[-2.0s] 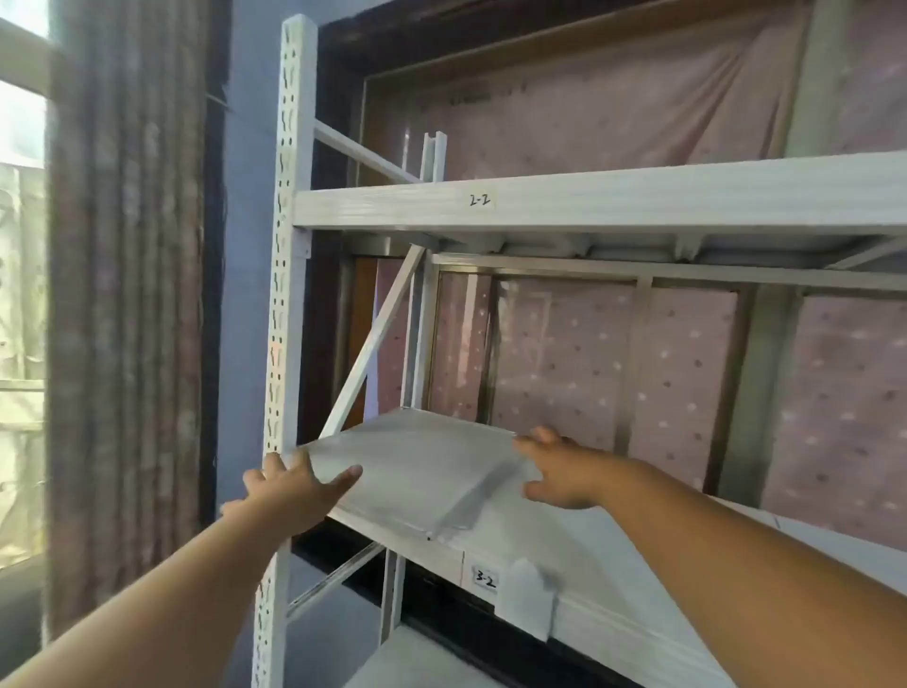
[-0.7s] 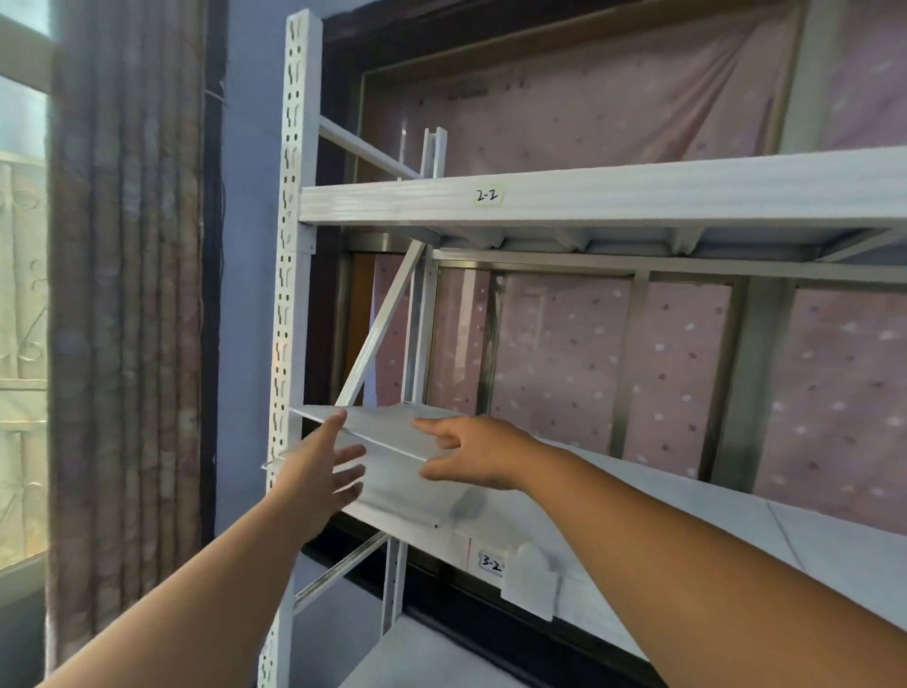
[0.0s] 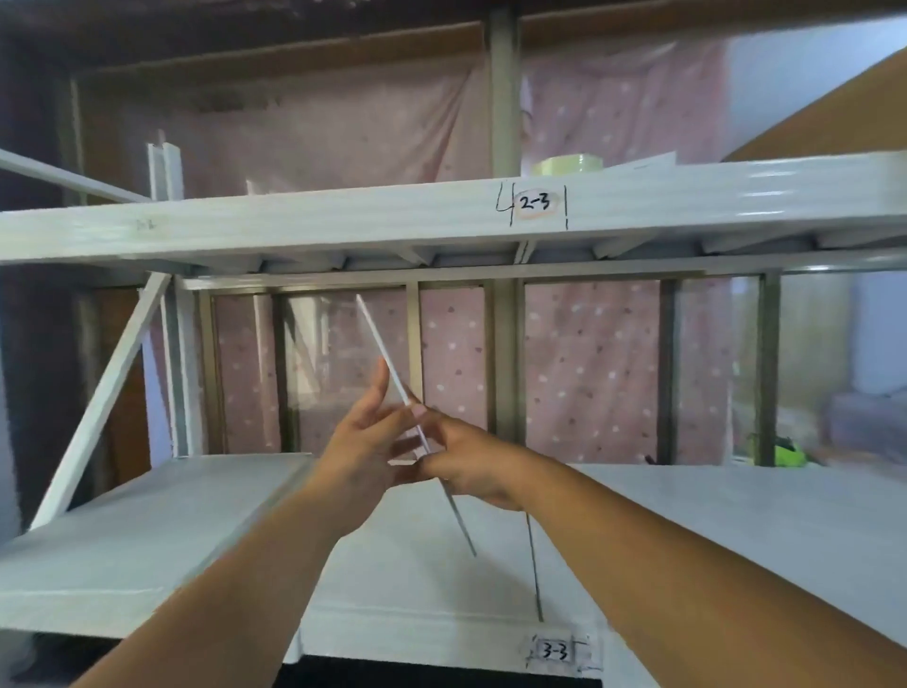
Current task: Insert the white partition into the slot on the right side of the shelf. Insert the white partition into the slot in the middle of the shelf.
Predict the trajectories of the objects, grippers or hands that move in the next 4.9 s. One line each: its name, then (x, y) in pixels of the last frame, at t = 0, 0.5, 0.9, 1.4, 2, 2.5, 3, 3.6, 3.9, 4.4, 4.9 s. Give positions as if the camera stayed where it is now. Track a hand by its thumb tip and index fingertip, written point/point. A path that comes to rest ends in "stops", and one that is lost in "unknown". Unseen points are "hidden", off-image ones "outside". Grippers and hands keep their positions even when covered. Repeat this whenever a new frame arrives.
white translucent partition panel: (415, 423) (700, 369) outside outside outside outside outside outside stops
left hand: (423, 408)/(397, 359) (772, 391)/(706, 321) outside outside outside outside outside (906, 488)/(853, 462) (708, 482)/(684, 449) (476, 467)/(464, 440) (190, 492)/(166, 476)
right hand: (397, 471)/(387, 395) (756, 455)/(706, 386) outside outside outside outside outside outside (794, 487)/(803, 420) (589, 471)/(609, 432) (352, 487)/(369, 439)

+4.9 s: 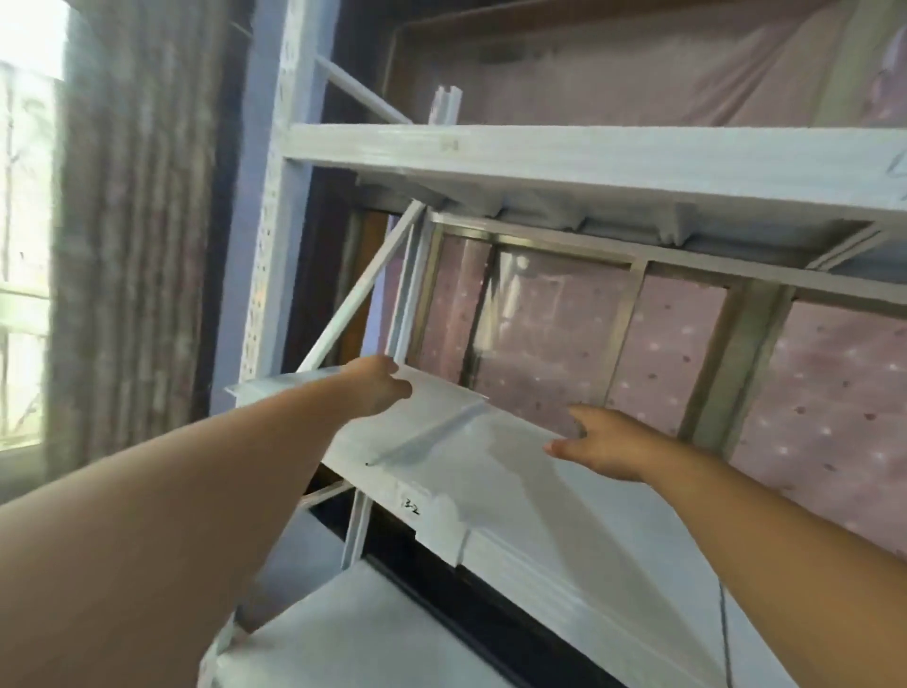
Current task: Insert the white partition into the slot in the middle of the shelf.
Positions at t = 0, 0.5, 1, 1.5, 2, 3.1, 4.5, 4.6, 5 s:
white translucent partition panel: (397, 418) (397, 418) (397, 418) (381, 404) (404, 368) (776, 450) (895, 508) (900, 511) (879, 508)
left hand: (410, 386)/(394, 367) (226, 421)/(186, 405) (219, 443)/(195, 433) (258, 414)/(246, 426) (392, 347)/(384, 340) outside/(853, 394) outside outside outside
right hand: (540, 442)/(563, 405) (315, 421)/(347, 381) (311, 419)/(341, 389) (341, 417)/(337, 396) (415, 382)/(406, 371) (807, 493)/(795, 444) outside outside outside

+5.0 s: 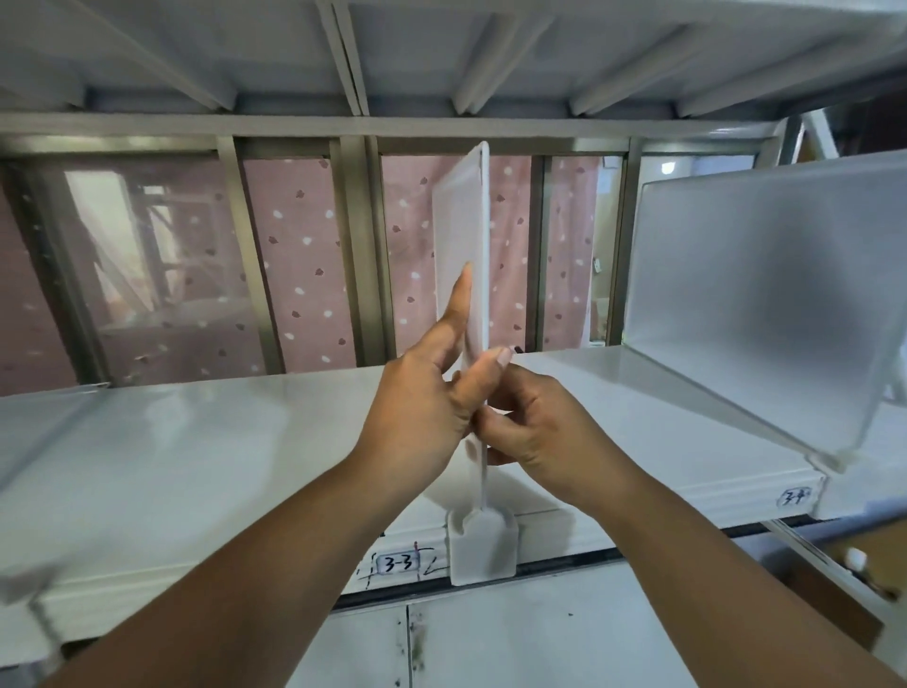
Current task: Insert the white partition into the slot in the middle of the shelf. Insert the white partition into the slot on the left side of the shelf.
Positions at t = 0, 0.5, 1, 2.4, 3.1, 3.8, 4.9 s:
white translucent partition panel: (465, 312) (456, 318) (359, 351) stops
white translucent partition panel: (31, 428) (31, 428) (31, 428) outside outside outside outside
left hand: (505, 350)/(469, 266) (510, 363)/(474, 273) (285, 374)/(238, 269) outside outside outside outside
right hand: (464, 402)/(448, 390) (464, 418)/(446, 383) (302, 329)/(330, 216) outside outside outside outside

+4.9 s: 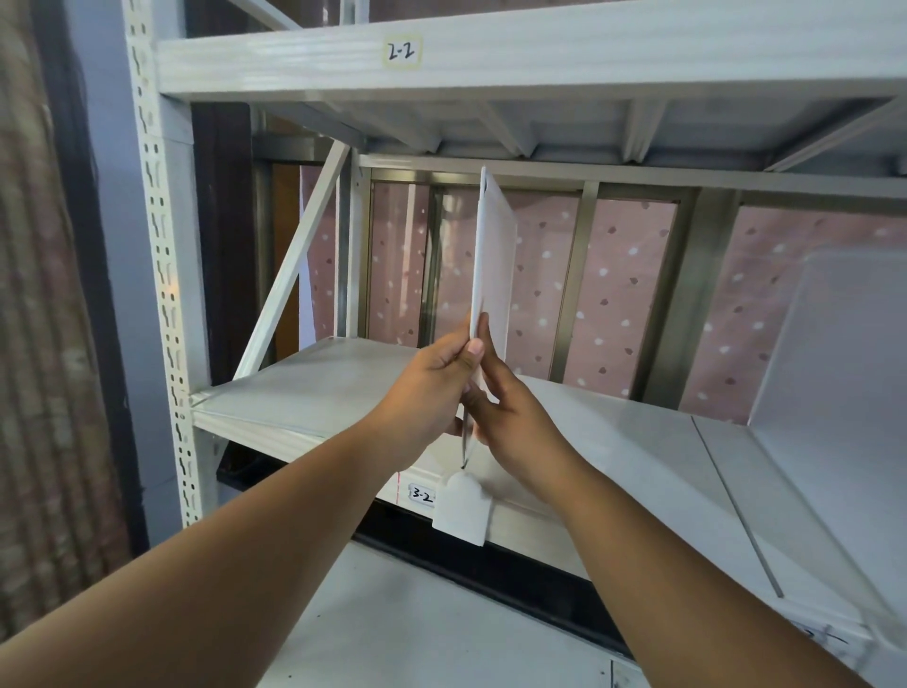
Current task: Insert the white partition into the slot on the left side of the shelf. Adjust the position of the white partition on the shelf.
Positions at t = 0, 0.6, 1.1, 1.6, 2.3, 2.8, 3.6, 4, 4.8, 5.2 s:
white translucent partition panel: (490, 298) (494, 301) (489, 301) (487, 300) (508, 307) (516, 317) (513, 324) (513, 324) (491, 299) (484, 302)
white plastic slot clip: (462, 508) (462, 508) (462, 508) (462, 508) (462, 508) (462, 508) (462, 508) (462, 508) (444, 496) (428, 492)
left hand: (481, 342)/(505, 339) (484, 343)/(504, 328) (486, 344)/(513, 336) (487, 354)/(507, 332) (489, 373)/(506, 360) (479, 395)/(498, 377) (428, 469)/(439, 430) (455, 544)/(469, 543) (459, 515)/(497, 503) (439, 504)/(496, 506)
right hand: (458, 369)/(480, 307) (464, 371)/(480, 311) (463, 372)/(476, 313) (462, 384)/(475, 328) (475, 401)/(482, 348) (473, 431)/(488, 357) (475, 480)/(500, 402) (474, 504)/(489, 442) (461, 492)/(492, 479) (441, 483)/(490, 484)

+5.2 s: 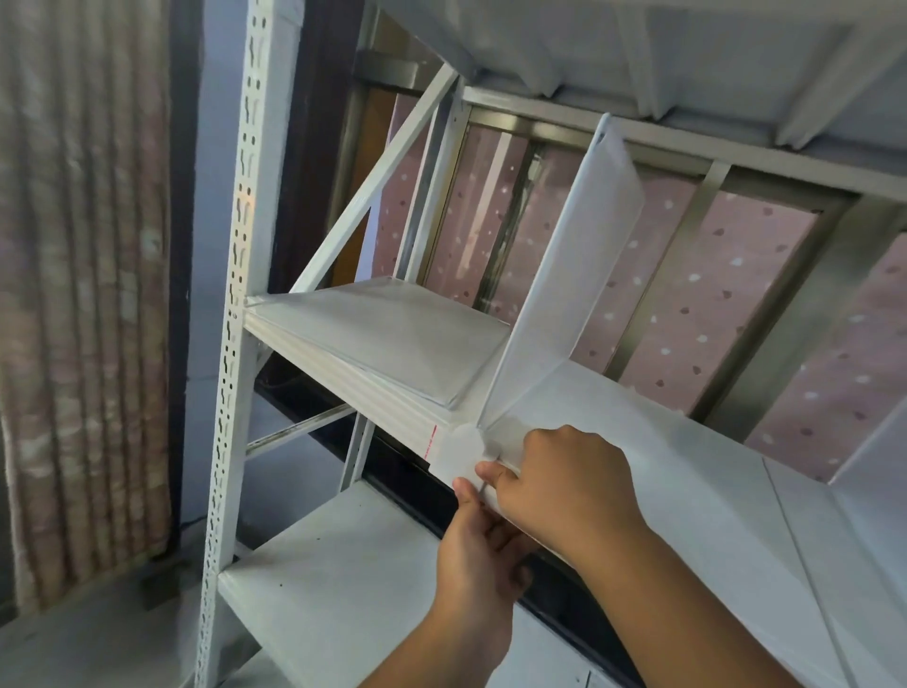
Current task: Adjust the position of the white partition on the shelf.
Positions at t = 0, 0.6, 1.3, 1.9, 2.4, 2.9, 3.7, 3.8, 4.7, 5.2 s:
white translucent partition panel: (876, 496) (876, 496) (876, 496) (876, 496) outside outside (893, 423) (891, 421) (758, 419) (758, 419)
white translucent partition panel: (570, 270) (552, 257) (527, 282) (527, 282) (527, 282) (527, 282) (527, 282) (527, 282) hidden hidden
white plastic slot clip: (459, 455) (445, 444) (440, 449) (440, 449) (440, 449) (440, 449) (440, 449) (440, 449) hidden hidden
left hand: (469, 472)/(527, 490) (452, 460)/(524, 498) (754, 658)/outside (805, 659)/outside (840, 679)/outside outside (827, 685)/outside outside/(838, 687) outside outside
right hand: (478, 451)/(529, 467) (463, 443)/(531, 462) outside outside outside outside outside outside unknown

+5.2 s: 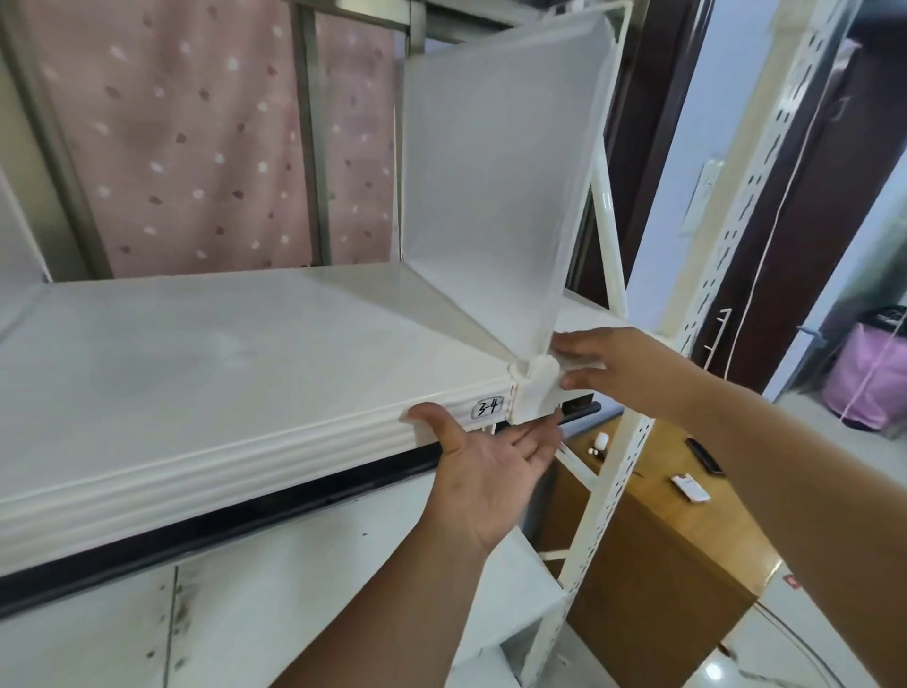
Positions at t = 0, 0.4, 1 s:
white translucent partition panel: (503, 192) (496, 197) (471, 202)
white plastic slot clip: (536, 390) (531, 391) (514, 397)
left hand: (443, 378)/(514, 378) (450, 381)/(516, 378) (451, 385)/(496, 396)
right hand: (562, 384)/(552, 340) (555, 377)/(552, 342) (538, 381)/(553, 340)

